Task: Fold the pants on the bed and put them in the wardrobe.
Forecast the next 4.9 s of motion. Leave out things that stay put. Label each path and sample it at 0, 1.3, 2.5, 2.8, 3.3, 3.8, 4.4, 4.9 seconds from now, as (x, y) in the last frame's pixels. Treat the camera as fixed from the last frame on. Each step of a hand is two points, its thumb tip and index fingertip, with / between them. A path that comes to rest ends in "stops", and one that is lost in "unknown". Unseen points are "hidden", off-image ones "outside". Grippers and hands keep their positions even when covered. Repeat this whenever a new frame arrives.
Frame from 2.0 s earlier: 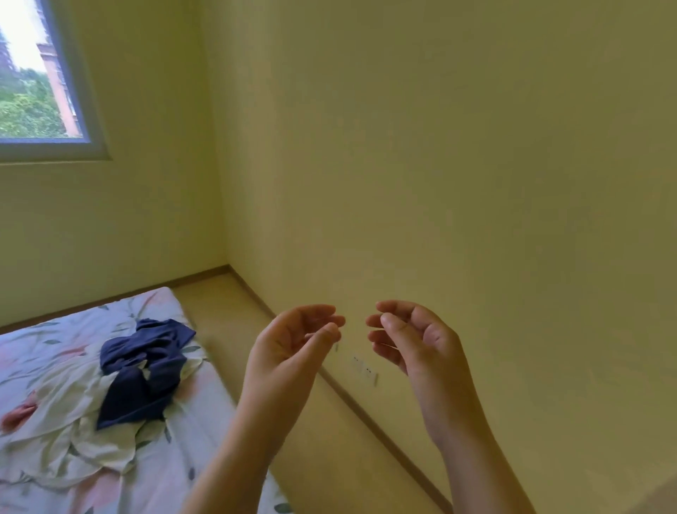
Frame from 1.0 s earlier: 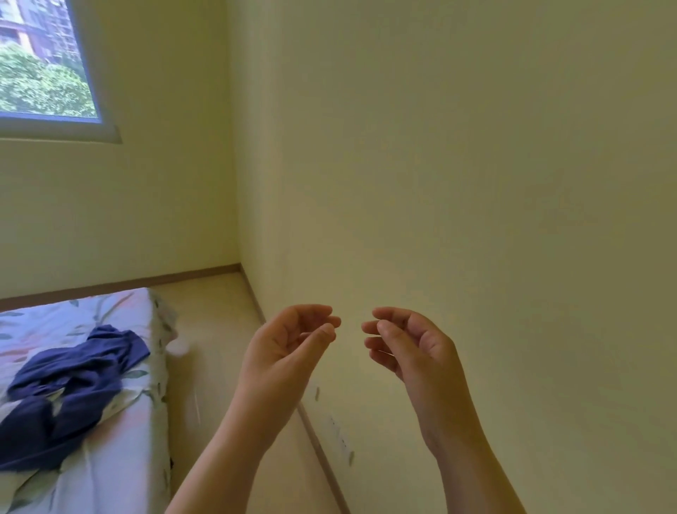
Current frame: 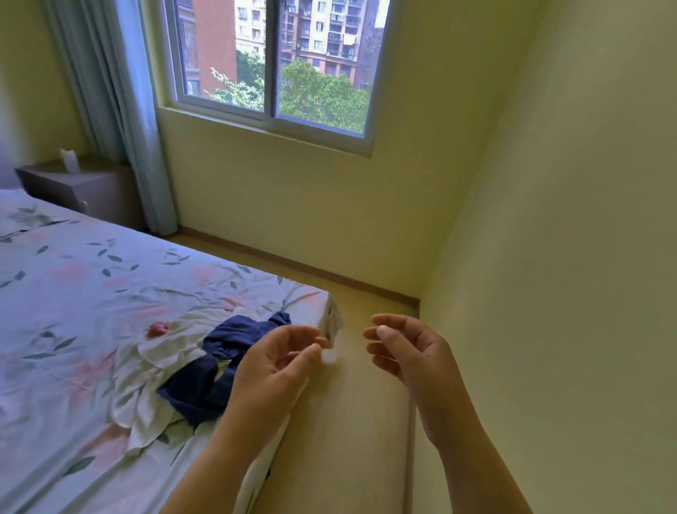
navy blue pants: (231, 348) (231, 348) (256, 363) (251, 351) (255, 342) (239, 259) (223, 190) (212, 171)
left hand: (319, 347)/(323, 334) (242, 258)/(241, 253) (223, 339)/(219, 339) (223, 358)/(220, 357) (218, 335)/(214, 334) (199, 234)/(199, 232) (211, 149)/(214, 153) (175, 128)/(181, 136)
right hand: (381, 330)/(373, 322) (287, 242)/(283, 241) (231, 335)/(230, 338) (222, 359)/(226, 355) (226, 297)/(228, 299) (211, 186)/(210, 188) (220, 86)/(220, 88) (240, 57)/(239, 61)

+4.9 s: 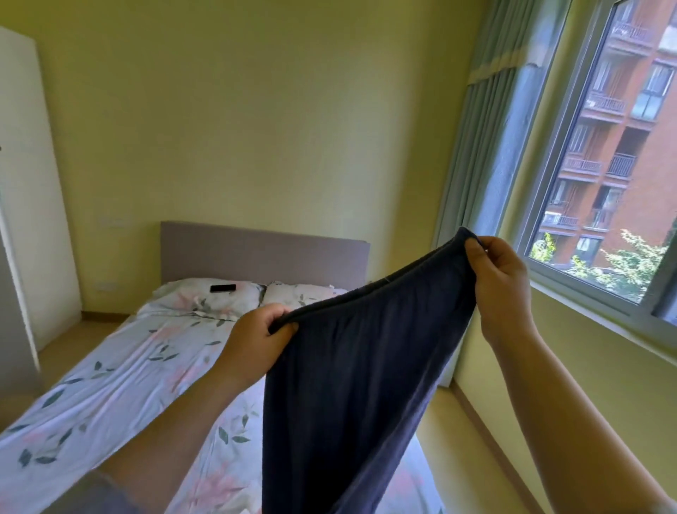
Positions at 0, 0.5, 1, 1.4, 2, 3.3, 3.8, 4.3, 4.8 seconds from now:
navy blue pants: (354, 392) (355, 371) (347, 396) (353, 398) (367, 403) (353, 421) (321, 412) (327, 413) (318, 420)
left hand: (293, 322)/(288, 337) (281, 238)/(281, 255) (284, 246)/(269, 273) (285, 260)/(294, 277) (358, 283)/(379, 291) (347, 309)/(366, 310) (319, 285)/(334, 304) (328, 292)/(340, 317) (331, 310)/(332, 309)
right hand: (470, 240)/(459, 247) (483, 240)/(470, 248) (455, 257)/(448, 269) (463, 276)/(455, 282) (385, 292)/(383, 302) (362, 316)/(374, 301) (357, 358)/(352, 362) (381, 317)/(383, 321) (371, 343)/(391, 347)

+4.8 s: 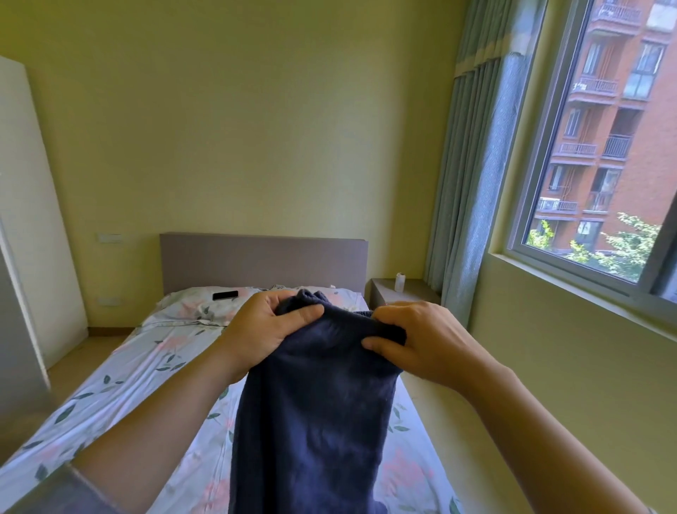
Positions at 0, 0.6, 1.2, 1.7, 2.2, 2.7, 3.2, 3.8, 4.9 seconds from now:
navy blue pants: (315, 413) (320, 390) (315, 408) (297, 428) (303, 428) (427, 444) outside outside outside
left hand: (321, 307)/(324, 306) (313, 272)/(314, 274) (313, 311)/(315, 308) (339, 305)/(317, 310) (327, 295)/(316, 302) (355, 331)/(350, 337) (478, 395)/(477, 401) outside outside
right hand: (363, 337)/(383, 339) (369, 318)/(358, 311) (329, 307)/(327, 304) (370, 407)/(365, 410) (369, 456)/(369, 461) (530, 427)/(525, 421) outside outside outside

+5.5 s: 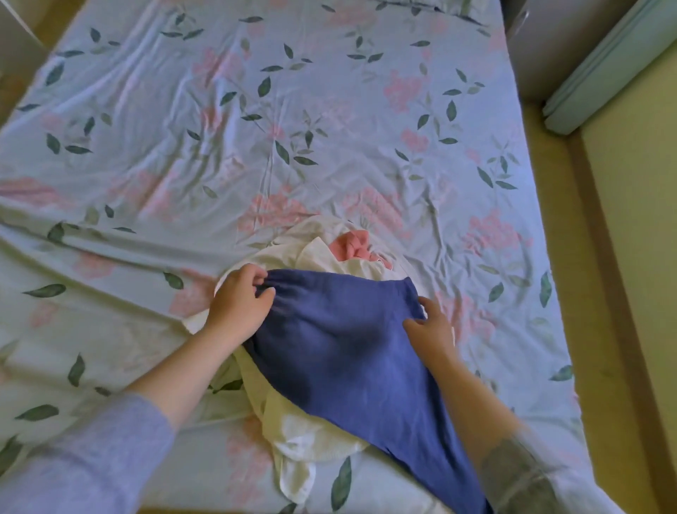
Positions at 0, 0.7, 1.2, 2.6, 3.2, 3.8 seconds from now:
navy blue pants: (360, 366) (387, 367) (389, 359) (429, 372) (416, 371) (405, 374)
left hand: (269, 289)/(264, 278) (461, 394)/(470, 398) (484, 405)/(484, 392) (514, 403)/(515, 403) (462, 432)/(464, 428) (434, 456)/(436, 449)
right hand: (410, 323)/(416, 297) (544, 479)/(542, 465) (517, 486)/(520, 479) (569, 462)/(580, 480) (547, 449)/(542, 440) (559, 506)/outside

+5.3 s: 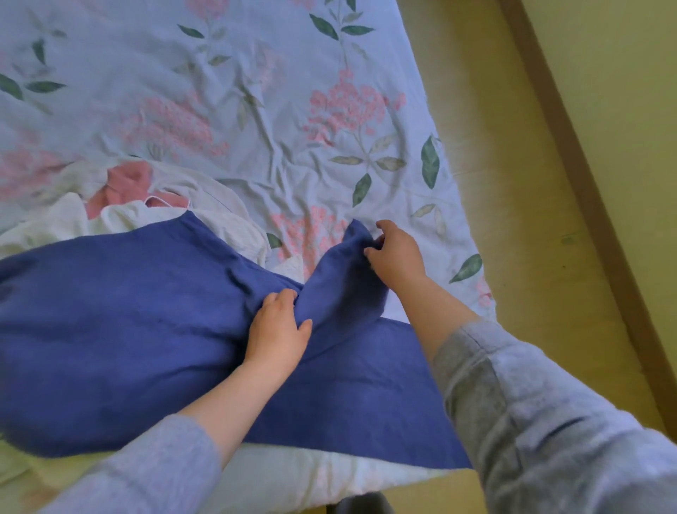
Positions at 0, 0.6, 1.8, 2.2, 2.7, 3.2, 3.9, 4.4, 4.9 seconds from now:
navy blue pants: (206, 339) (222, 352) (245, 356) (248, 355) (245, 322) (275, 353) (230, 325) (196, 358) (201, 348)
left hand: (307, 316)/(296, 300) (341, 431)/(340, 412) (335, 428)/(337, 427) (345, 411)/(348, 412) (335, 315)/(334, 293) (344, 286)/(332, 292) (332, 308)/(331, 296) (141, 387)/(145, 372) (9, 383)/outside
right hand: (375, 249)/(379, 228) (493, 399)/(482, 395) (443, 418)/(464, 381) (484, 367)/(471, 378) (460, 342)/(468, 357) (465, 358)/(467, 386) (470, 396)/(482, 389) (288, 381)/(285, 364) (74, 365)/(97, 331)

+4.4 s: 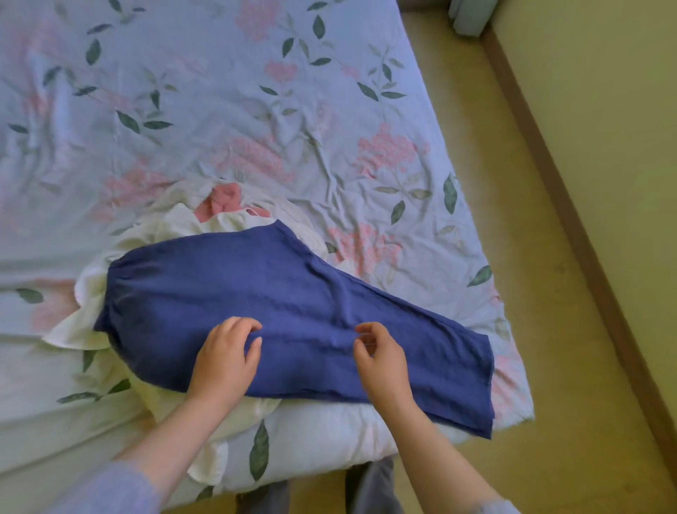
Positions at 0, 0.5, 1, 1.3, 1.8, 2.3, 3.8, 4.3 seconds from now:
navy blue pants: (291, 323) (286, 321) (272, 322) (273, 321) (306, 326) (321, 329) (315, 330) (364, 316)
left hand: (254, 340)/(255, 330) (146, 337)/(131, 342) (135, 316)/(144, 321) (130, 291)/(117, 287) (273, 326)/(277, 279) (302, 370)/(304, 333) (454, 376)/(453, 365) (474, 362)/(486, 362)
right hand: (361, 341)/(356, 330) (214, 318)/(223, 299) (207, 324)/(229, 299) (219, 318)/(233, 302) (354, 299)/(339, 302) (354, 332)/(352, 328) (491, 416)/(495, 416) (482, 421)/(498, 444)

